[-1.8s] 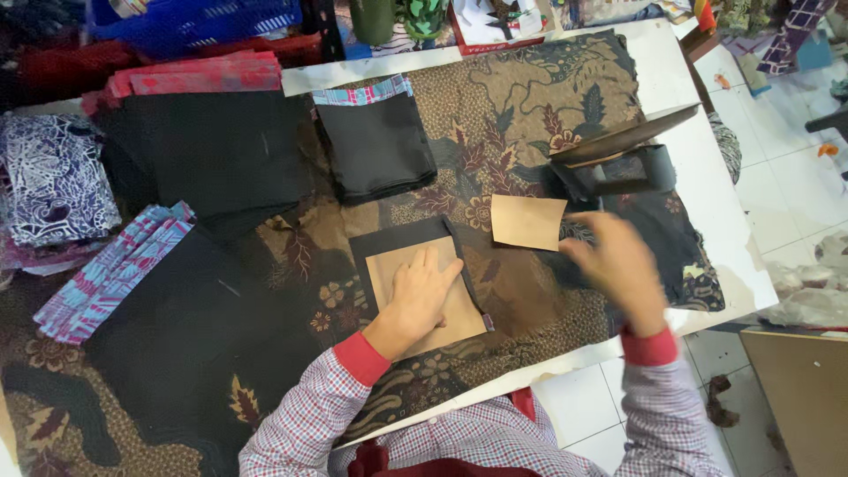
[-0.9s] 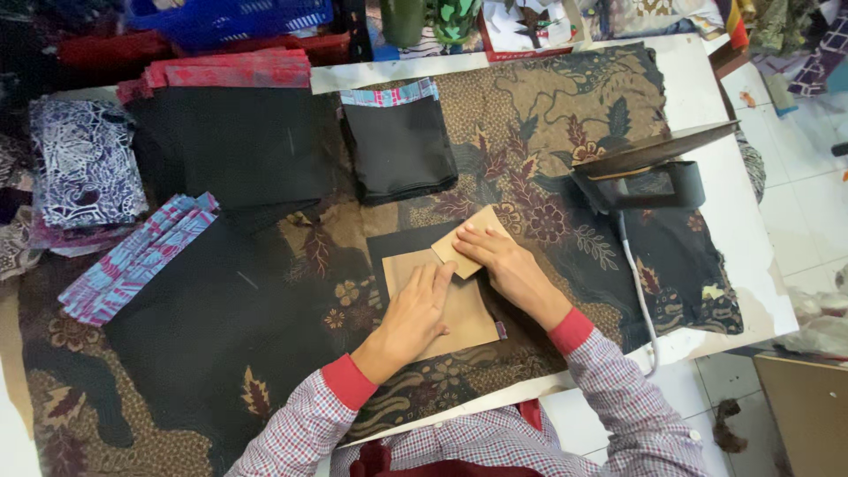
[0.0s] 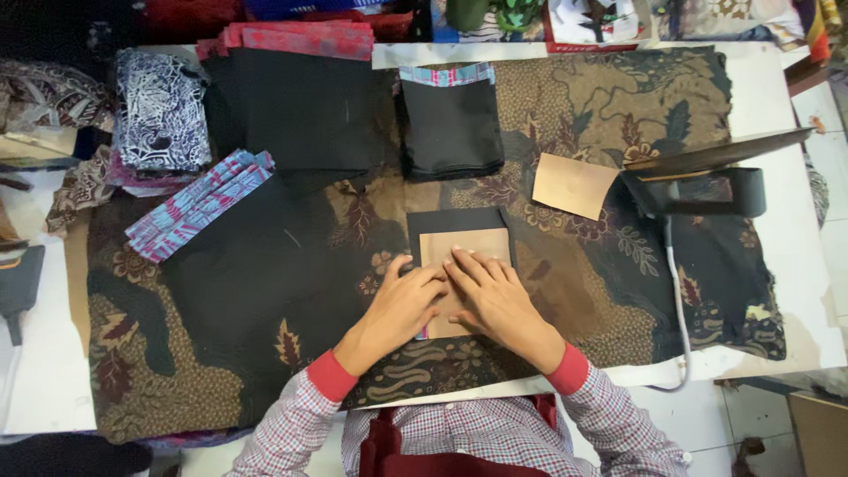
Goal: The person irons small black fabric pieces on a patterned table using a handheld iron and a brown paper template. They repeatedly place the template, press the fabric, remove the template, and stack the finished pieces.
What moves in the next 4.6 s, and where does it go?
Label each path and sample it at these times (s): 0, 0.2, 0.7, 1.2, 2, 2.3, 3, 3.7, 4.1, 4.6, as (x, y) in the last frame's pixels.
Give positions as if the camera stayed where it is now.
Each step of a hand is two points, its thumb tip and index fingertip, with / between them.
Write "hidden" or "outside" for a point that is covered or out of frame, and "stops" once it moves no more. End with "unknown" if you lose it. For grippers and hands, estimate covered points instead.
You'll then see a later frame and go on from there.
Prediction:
handheld clothes iron: (702, 178) (702, 178) (702, 178) (702, 178) (702, 178) (702, 178) (482, 374) (461, 356) (453, 328) (448, 310)
left hand: (437, 306)/(445, 289) (403, 311)/(402, 295) (413, 326)/(410, 307) (433, 329)/(423, 297) (435, 330)/(444, 272) (435, 328)/(443, 273) (432, 322)/(444, 272) (427, 287)/(443, 271) (420, 261)/(439, 262) (437, 240)/(436, 249)
right hand: (458, 317)/(450, 263) (457, 320)/(441, 268) (458, 321)/(442, 268) (459, 320)/(442, 269) (498, 283)/(498, 260) (684, 230)/(741, 225) (491, 390)/(516, 367) (458, 359)/(485, 346) (449, 323)/(477, 319) (442, 300)/(471, 301)

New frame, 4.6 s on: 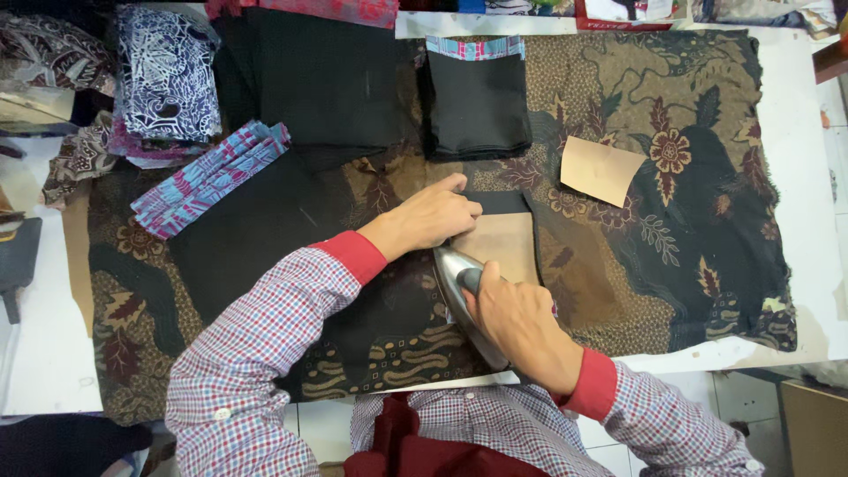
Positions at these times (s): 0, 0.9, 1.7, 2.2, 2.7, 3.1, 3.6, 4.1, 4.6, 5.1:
handheld clothes iron: (469, 299) (462, 268) (560, 241) (723, 174) stops
small brown paper card: (600, 171) (600, 171) (600, 171) (600, 171) (534, 170) (434, 256) (441, 219) (603, 160) (616, 156) (616, 156)
left hand: (457, 227)/(456, 236) (457, 189)/(460, 184) (468, 303)/(472, 289) (481, 291)/(474, 270) (492, 301)/(487, 284) (507, 300)/(500, 286) (511, 292)/(506, 282) (513, 264)/(514, 259) (530, 257)/(541, 240) (530, 257)/(536, 245)
right hand: (464, 289)/(494, 290) (455, 244)/(485, 243) (578, 221)/(604, 214) (713, 219)/(735, 215) (559, 202)/(536, 175) (457, 265)/(431, 271) (472, 230)/(435, 223) (595, 209)/(596, 177) (540, 213)/(548, 198) (535, 204)/(539, 194)

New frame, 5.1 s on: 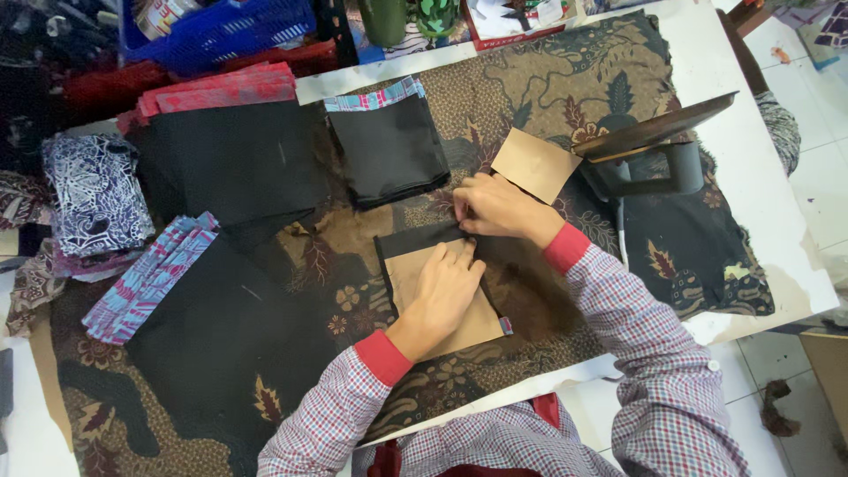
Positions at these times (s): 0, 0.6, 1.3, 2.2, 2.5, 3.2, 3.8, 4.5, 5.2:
handheld clothes iron: (649, 154) (649, 154) (649, 154) (519, 253) stops
black fabric pocket piece: (421, 240) (424, 245) (427, 247) (423, 249) (419, 251) (389, 253) (380, 251) (362, 248) (367, 256)
left hand: (468, 280)/(473, 267) (469, 280)/(474, 259) (462, 287)/(473, 257) (461, 293)/(471, 262) (449, 300)/(456, 289) (371, 283)/(367, 268) (373, 284)/(371, 269) (376, 288)/(371, 269) (383, 287)/(374, 265)
right hand: (464, 227)/(465, 218) (477, 245)/(466, 221) (518, 248)/(509, 231) (492, 247)/(516, 229) (493, 243)/(512, 213) (402, 283)/(390, 270) (371, 252)/(386, 238) (379, 263)/(371, 252) (401, 289)/(386, 266)

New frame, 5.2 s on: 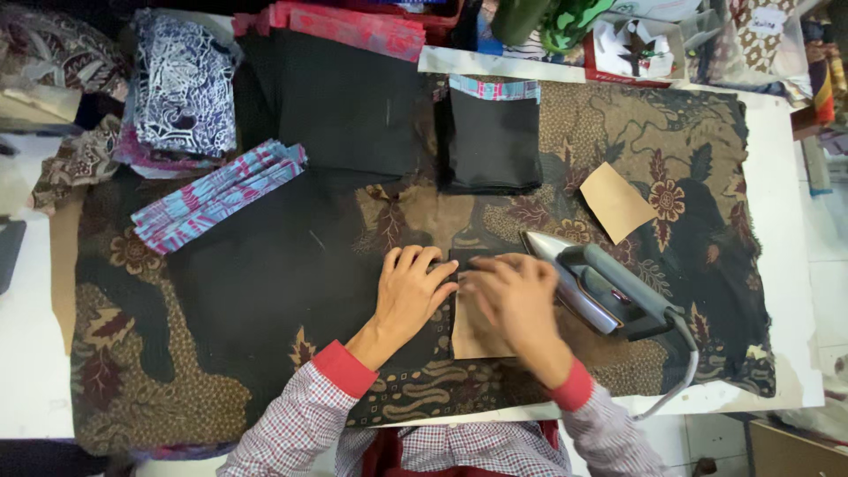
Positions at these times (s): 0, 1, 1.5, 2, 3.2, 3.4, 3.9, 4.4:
handheld clothes iron: (599, 285) (510, 249) (521, 262) (574, 285) (759, 218) stops
small brown paper card: (616, 203) (616, 203) (616, 203) (616, 203) (572, 207) (502, 257) (504, 281) (477, 272)
black fabric pocket piece: (485, 256) (519, 282) stops
left hand: (455, 286)/(454, 262) (453, 287)/(444, 276) (441, 285)/(450, 263) (444, 285)/(455, 267) (450, 292)/(457, 271) (448, 292)/(454, 271) (444, 290)/(450, 269) (430, 277)/(436, 256)
right hand: (480, 295)/(474, 267) (480, 266)/(512, 241) (493, 276)/(520, 254) (552, 288)/(574, 268) (584, 236)/(573, 210) (516, 282)/(499, 248) (516, 308)/(495, 279) (482, 301)/(468, 271)

